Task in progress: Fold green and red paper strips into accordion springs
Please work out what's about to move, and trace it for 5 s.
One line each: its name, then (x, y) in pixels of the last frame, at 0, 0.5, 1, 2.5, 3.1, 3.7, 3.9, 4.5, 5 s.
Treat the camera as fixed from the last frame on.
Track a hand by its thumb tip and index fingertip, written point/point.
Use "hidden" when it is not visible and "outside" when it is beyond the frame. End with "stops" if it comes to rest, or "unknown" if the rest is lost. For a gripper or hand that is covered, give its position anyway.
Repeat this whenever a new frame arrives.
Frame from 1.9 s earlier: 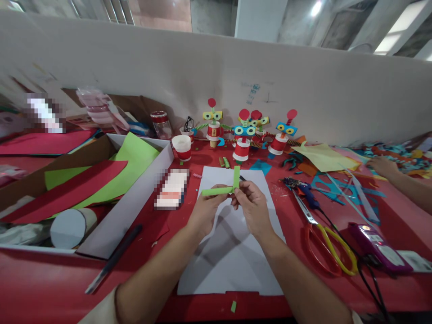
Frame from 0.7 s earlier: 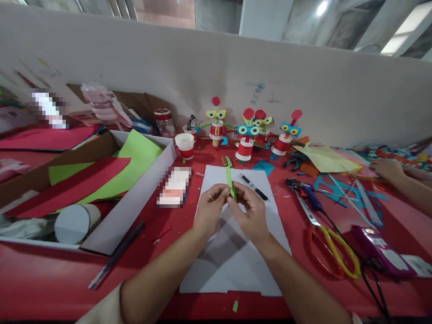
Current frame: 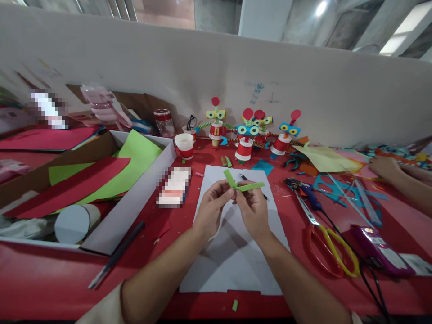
left hand: (236, 190)/(236, 184) (231, 187)/(227, 188) (232, 189)/(228, 188) (235, 189)/(228, 186) (229, 186)/(223, 184) (229, 186)/(227, 181) (232, 189)/(227, 187) (231, 188)/(226, 192) (217, 186)/(208, 174)
right hand: (236, 191)/(239, 186) (232, 194)/(233, 187) (232, 194)/(233, 196) (240, 184)/(237, 187) (232, 190)/(233, 187) (227, 195)/(230, 184) (227, 194)/(228, 188) (230, 191)/(228, 193) (238, 185)/(236, 191)

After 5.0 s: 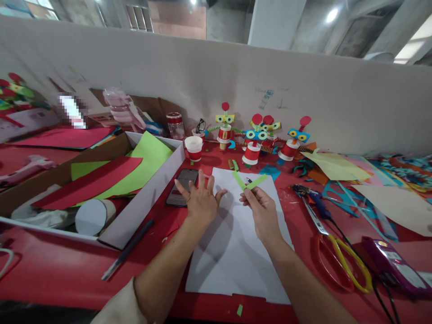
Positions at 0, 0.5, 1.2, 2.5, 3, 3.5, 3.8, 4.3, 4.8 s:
left hand: (224, 189)/(216, 177) (222, 191)/(214, 178) (242, 192)/(240, 198) (240, 190)/(238, 192) (240, 190)/(241, 192) (241, 191)/(240, 193) (240, 191)/(238, 193) (244, 192)/(241, 196) (241, 191)/(236, 194)
right hand: (246, 189)/(243, 194) (246, 189)/(243, 193) (241, 194)/(237, 195) (245, 196)/(241, 193) (240, 197)/(239, 193) (241, 198)/(241, 198) (239, 199)/(240, 198) (243, 195)/(237, 192) (239, 198)/(235, 191)

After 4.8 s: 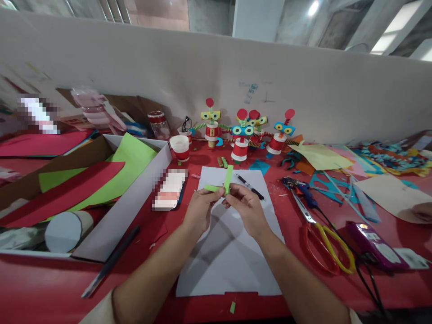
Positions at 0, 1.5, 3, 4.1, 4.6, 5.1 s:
right hand: (226, 196)/(223, 189) (232, 191)/(233, 190) (231, 189)/(230, 188) (230, 194)/(227, 194) (232, 190)/(231, 196) (235, 188)/(232, 197)

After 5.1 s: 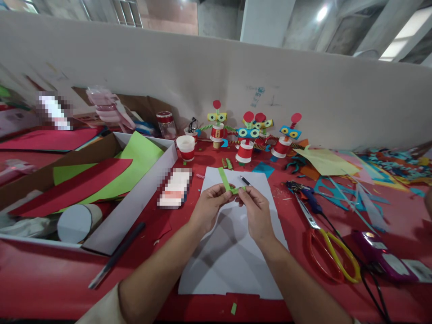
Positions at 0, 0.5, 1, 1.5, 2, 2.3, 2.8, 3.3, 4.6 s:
green folded paper strips: (228, 188) (225, 187) (217, 181) (226, 186) (229, 188) stops
left hand: (235, 192)/(235, 189) (231, 190)/(230, 187) (221, 183)/(220, 180) (232, 190)/(229, 186) (234, 192)/(232, 187) (236, 192)/(235, 190) (231, 188)/(228, 189) (234, 190)/(227, 197) (233, 190)/(233, 190)
right hand: (240, 189)/(237, 198) (248, 188)/(240, 195) (229, 196)/(230, 188) (228, 194)/(229, 189) (234, 193)/(232, 193) (234, 192)/(234, 195) (230, 193)/(230, 193) (231, 192)/(230, 199) (234, 192)/(235, 198)

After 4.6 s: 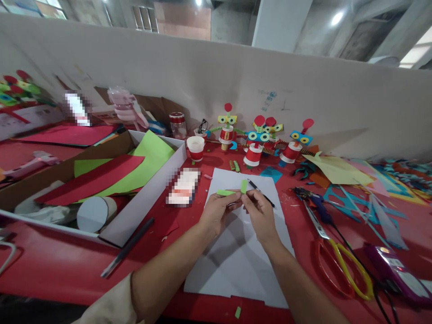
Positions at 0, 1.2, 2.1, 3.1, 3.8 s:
right hand: (243, 195)/(243, 201) (241, 197)/(242, 201) (242, 194)/(240, 193) (244, 193)/(245, 194) (241, 197)/(243, 191)

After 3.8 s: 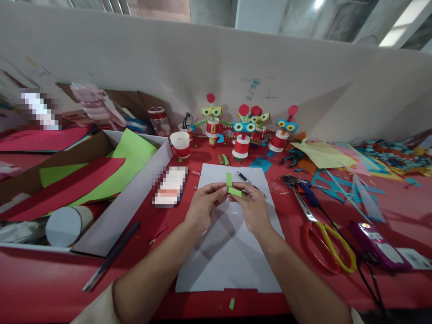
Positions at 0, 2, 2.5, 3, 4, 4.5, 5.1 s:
green folded paper strips: (231, 188) (217, 179) (224, 180) (221, 180) (224, 182) (227, 186) (225, 183)
left hand: (231, 188)/(226, 185) (217, 181)/(217, 177) (225, 185)/(222, 176) (224, 183)/(219, 180) (228, 188)/(222, 184) (231, 193)/(225, 185) (228, 188)/(224, 185)

